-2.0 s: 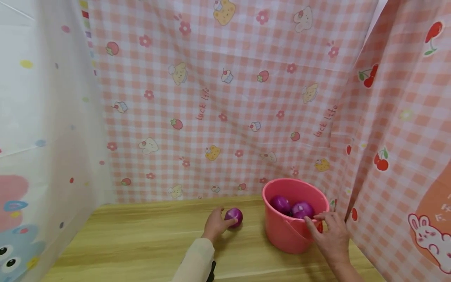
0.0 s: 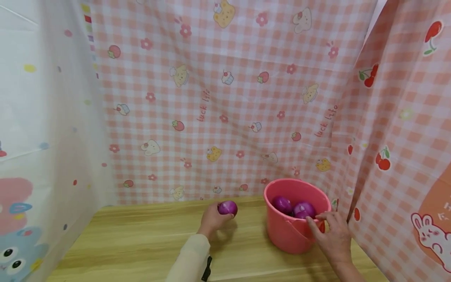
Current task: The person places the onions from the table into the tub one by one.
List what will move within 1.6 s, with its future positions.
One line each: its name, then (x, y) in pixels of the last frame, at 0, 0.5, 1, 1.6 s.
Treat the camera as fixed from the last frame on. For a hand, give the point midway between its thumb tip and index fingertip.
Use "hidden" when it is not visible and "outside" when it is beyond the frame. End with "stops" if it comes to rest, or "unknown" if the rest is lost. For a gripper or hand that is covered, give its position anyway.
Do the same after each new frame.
purple onion: (228, 209) (225, 196) (238, 185) hidden
left hand: (227, 207) (225, 194) (238, 184) unknown

